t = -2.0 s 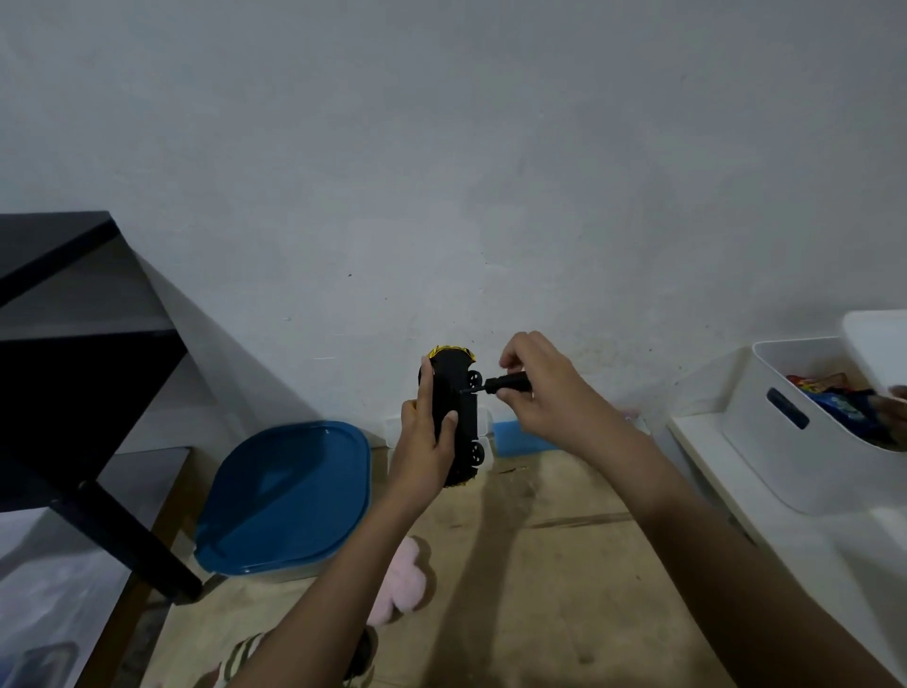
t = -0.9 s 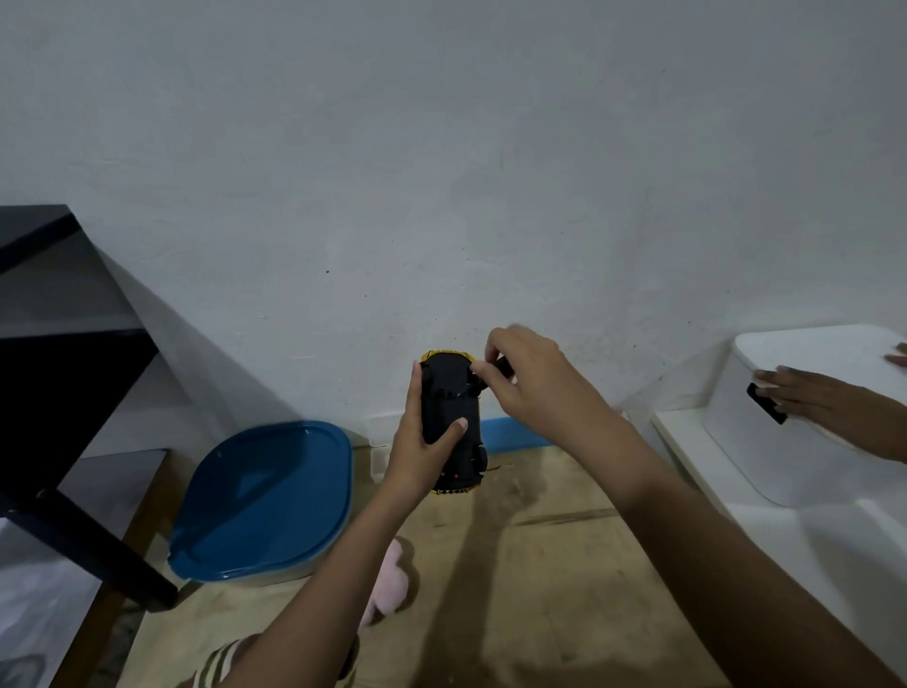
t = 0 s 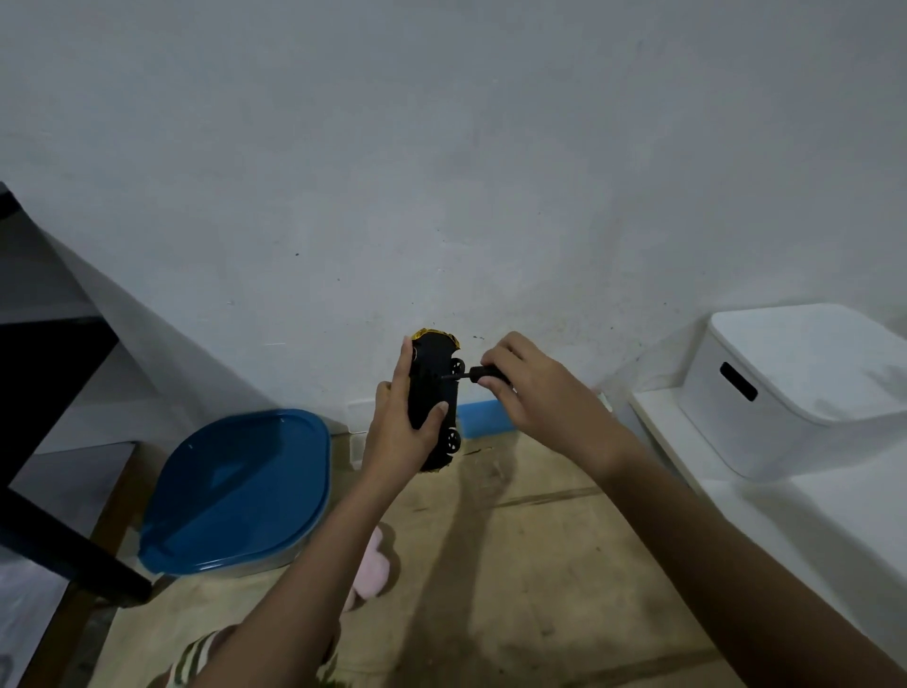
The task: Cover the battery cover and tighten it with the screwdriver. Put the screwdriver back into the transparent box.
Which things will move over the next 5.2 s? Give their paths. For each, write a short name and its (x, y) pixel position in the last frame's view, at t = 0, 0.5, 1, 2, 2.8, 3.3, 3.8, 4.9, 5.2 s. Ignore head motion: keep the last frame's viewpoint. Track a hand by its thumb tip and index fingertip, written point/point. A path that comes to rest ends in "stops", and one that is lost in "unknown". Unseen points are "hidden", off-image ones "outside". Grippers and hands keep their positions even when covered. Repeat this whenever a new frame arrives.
yellow toy car: (435, 399) (428, 407) (447, 432) (547, 479) (578, 504) (584, 497) stops
black-handled screwdriver: (482, 373) (484, 404) (509, 436) (670, 481) (681, 480) (548, 425) (413, 437) hidden hidden
small transparent hinged box: (359, 436) (359, 436) (359, 436) (359, 436) (359, 436) (359, 436) (411, 450) (412, 438) (407, 432)
left hand: (444, 397)/(405, 334) (433, 412)/(407, 349) (455, 443)/(437, 380) (577, 507)/(557, 454) (607, 494)/(585, 469) (492, 472)/(477, 440) (386, 452)/(360, 434) (382, 441)/(364, 432) (374, 443)/(369, 439)
right hand: (481, 373)/(485, 365) (485, 392)/(495, 405) (519, 423)/(513, 451) (679, 477)/(683, 493) (690, 476)/(695, 495) (561, 419)/(560, 435) (426, 431)/(420, 430) (408, 445)/(409, 432) (415, 441)/(411, 432)

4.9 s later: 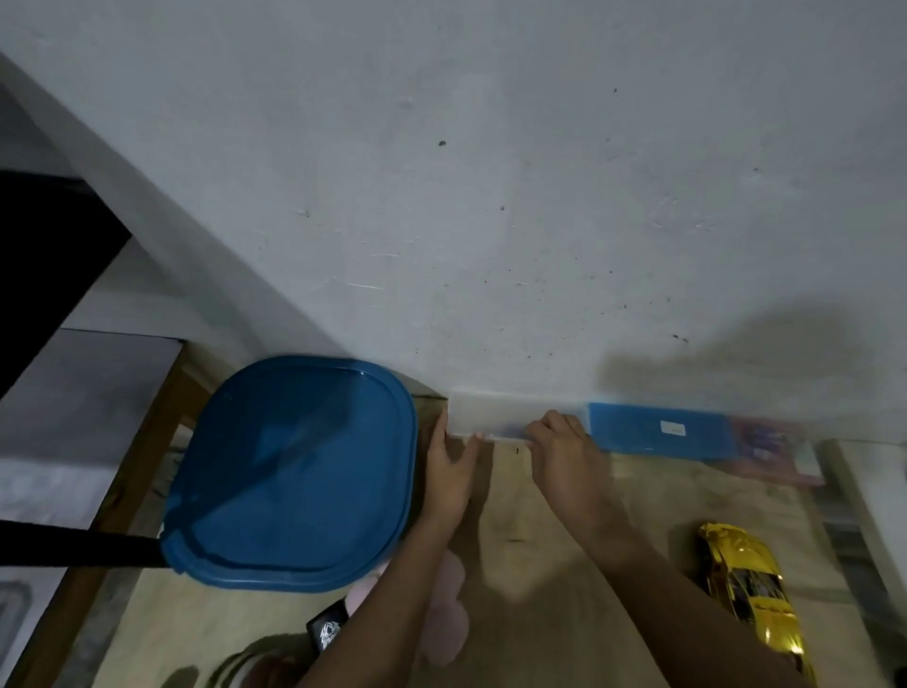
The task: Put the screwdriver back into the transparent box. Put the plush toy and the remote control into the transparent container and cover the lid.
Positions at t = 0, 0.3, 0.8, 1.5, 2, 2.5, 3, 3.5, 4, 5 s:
blue container lid: (293, 472) (293, 472) (293, 472) (308, 461) (293, 474) (293, 461) (497, 523) (581, 632) stops
pink flower plush: (432, 607) (432, 607) (432, 607) (432, 607) (432, 607) (432, 607) (432, 607) (432, 607) (397, 601) (362, 585)
brown striped plush: (255, 671) (255, 671) (255, 671) (255, 671) (255, 671) (255, 671) (255, 671) (255, 671) outside (105, 610)
left hand: (480, 432)/(456, 405) (469, 433)/(461, 420) (319, 540)/(292, 490) (218, 610)/(184, 529) (222, 609)/(211, 514) (238, 610)/(212, 503) (240, 599)/(185, 500) (232, 597)/(186, 524) outside/(251, 675) outside
right hand: (515, 450)/(518, 427) (527, 449)/(521, 430) (490, 493)/(471, 486) (159, 566)/(187, 543) (154, 568)/(154, 570) (151, 560)/(176, 558) (374, 678)/outside outside (369, 666)/(379, 574) (340, 650)/(338, 555)

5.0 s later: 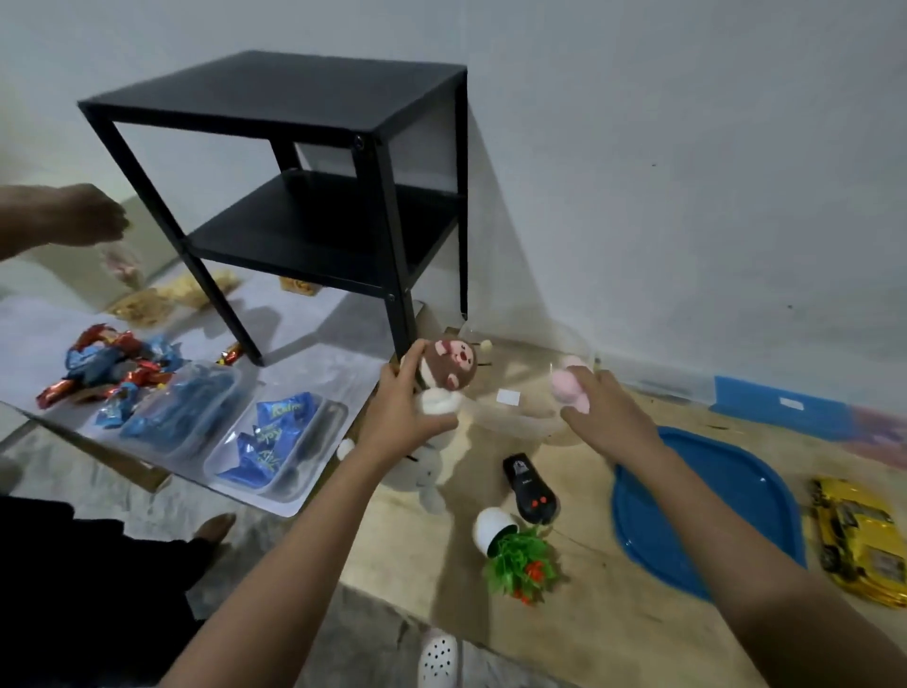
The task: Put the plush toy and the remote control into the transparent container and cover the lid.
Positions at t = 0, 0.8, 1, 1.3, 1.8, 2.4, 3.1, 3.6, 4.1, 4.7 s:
pink flower plush: (571, 386) (521, 381) (518, 387) (523, 393) stops
brown striped plush: (446, 365) (499, 353) (501, 349) (499, 351) (491, 351) stops
white rabbit plush: (415, 454) (504, 404) (496, 407) (494, 411) (487, 377) (488, 392) stops
black remote control: (530, 488) (530, 488) (530, 488) (530, 488) (530, 488) (547, 502) (654, 433) (660, 332) (583, 338) (560, 343)
artificial plant in white pot: (514, 552) (514, 552) (514, 552) (514, 552) (514, 552) (527, 558) (531, 452) (544, 352) (546, 362) (540, 363)
left hand: (457, 416)/(425, 338) (518, 368)/(493, 338) (512, 358)/(503, 327) (506, 366)/(507, 332) (495, 396)/(505, 379) (493, 562)/(527, 507) (523, 478)/(513, 425) (537, 365)/(540, 327) (532, 366)/(539, 338) (532, 369)/(529, 338)
right hand: (562, 406)/(562, 364) (513, 386)/(533, 362) (518, 399)/(532, 375) (512, 413)/(527, 381) (547, 420)/(555, 428) (524, 515)/(540, 470) (648, 395)/(670, 398) (682, 318)/(700, 339) (578, 338)/(595, 329) (574, 389)/(570, 359)

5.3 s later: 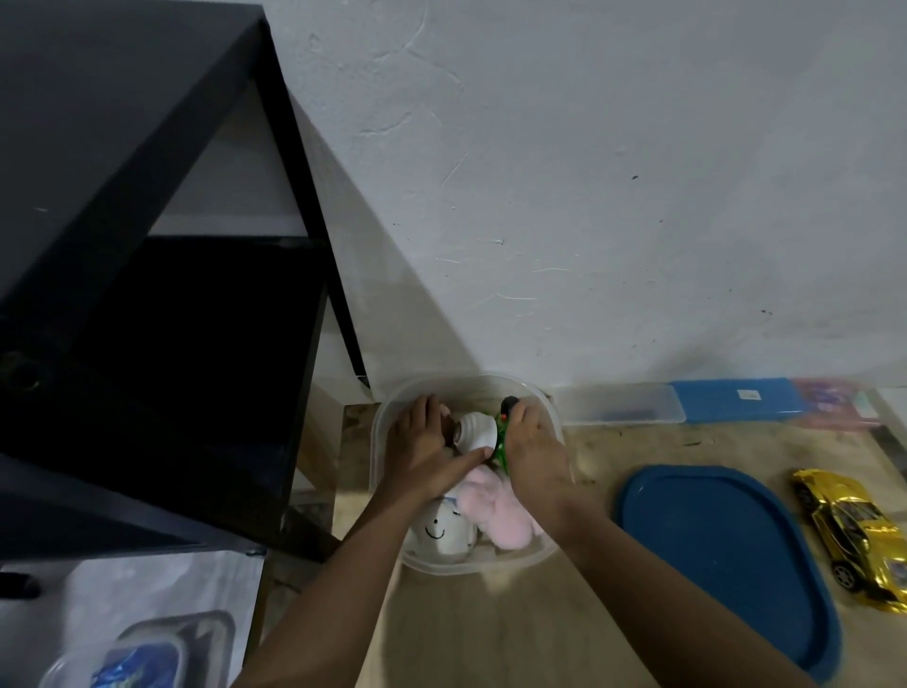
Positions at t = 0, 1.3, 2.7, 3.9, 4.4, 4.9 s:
blue container lid: (728, 569) (728, 569) (650, 518) (469, 471) stops
artificial plant in white pot: (485, 436) (496, 445) (536, 485) hidden hidden hidden
left hand: (489, 446)/(441, 396) (479, 441)/(460, 398) (574, 596)/(547, 516) (418, 464)/(383, 416) (438, 445)/(412, 393) (443, 443)/(434, 390)
right hand: (513, 477)/(529, 420) (505, 485)/(536, 425) (759, 596)/(763, 541) (522, 467)/(545, 411) (484, 452)/(519, 385) (475, 457)/(498, 375)

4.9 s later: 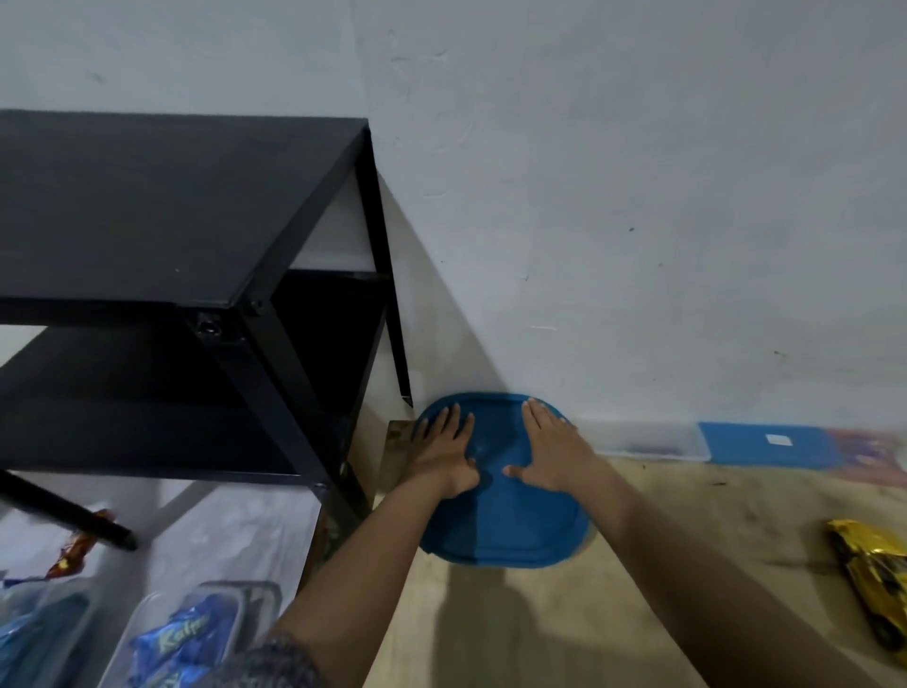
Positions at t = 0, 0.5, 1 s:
left hand: (473, 452)/(468, 406) (462, 465)/(426, 424) (469, 473)/(421, 426)
right hand: (500, 466)/(525, 397) (532, 474)/(560, 429) (532, 464)/(551, 468)

